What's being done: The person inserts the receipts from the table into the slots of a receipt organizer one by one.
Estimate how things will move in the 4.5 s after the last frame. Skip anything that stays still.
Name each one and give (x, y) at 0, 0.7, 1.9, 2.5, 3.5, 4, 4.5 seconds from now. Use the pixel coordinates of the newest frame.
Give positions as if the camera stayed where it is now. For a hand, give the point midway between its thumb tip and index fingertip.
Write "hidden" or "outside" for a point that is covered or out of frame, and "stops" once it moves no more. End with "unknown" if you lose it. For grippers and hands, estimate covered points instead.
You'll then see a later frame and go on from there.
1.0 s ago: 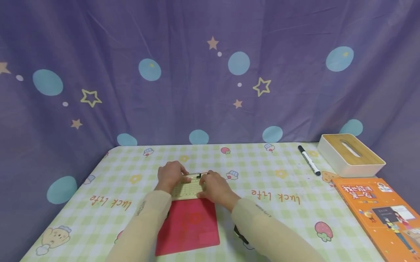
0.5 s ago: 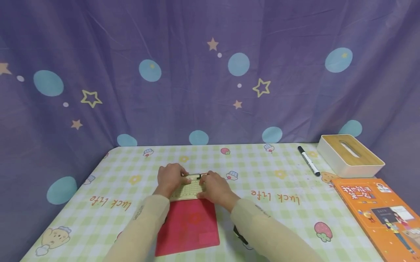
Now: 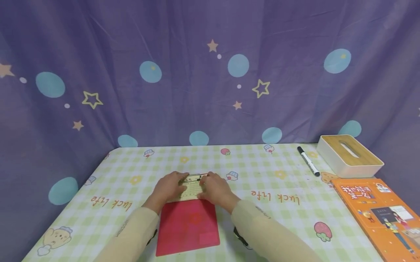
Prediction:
red clipboard with receipt: (188, 215) (188, 215) (195, 212) (216, 206) (238, 197) (241, 195) (240, 195)
left hand: (182, 181) (176, 201) (187, 209) (206, 205) (228, 196) (233, 193) (233, 194)
right hand: (194, 192) (192, 199) (192, 204) (214, 200) (235, 192) (237, 190) (238, 190)

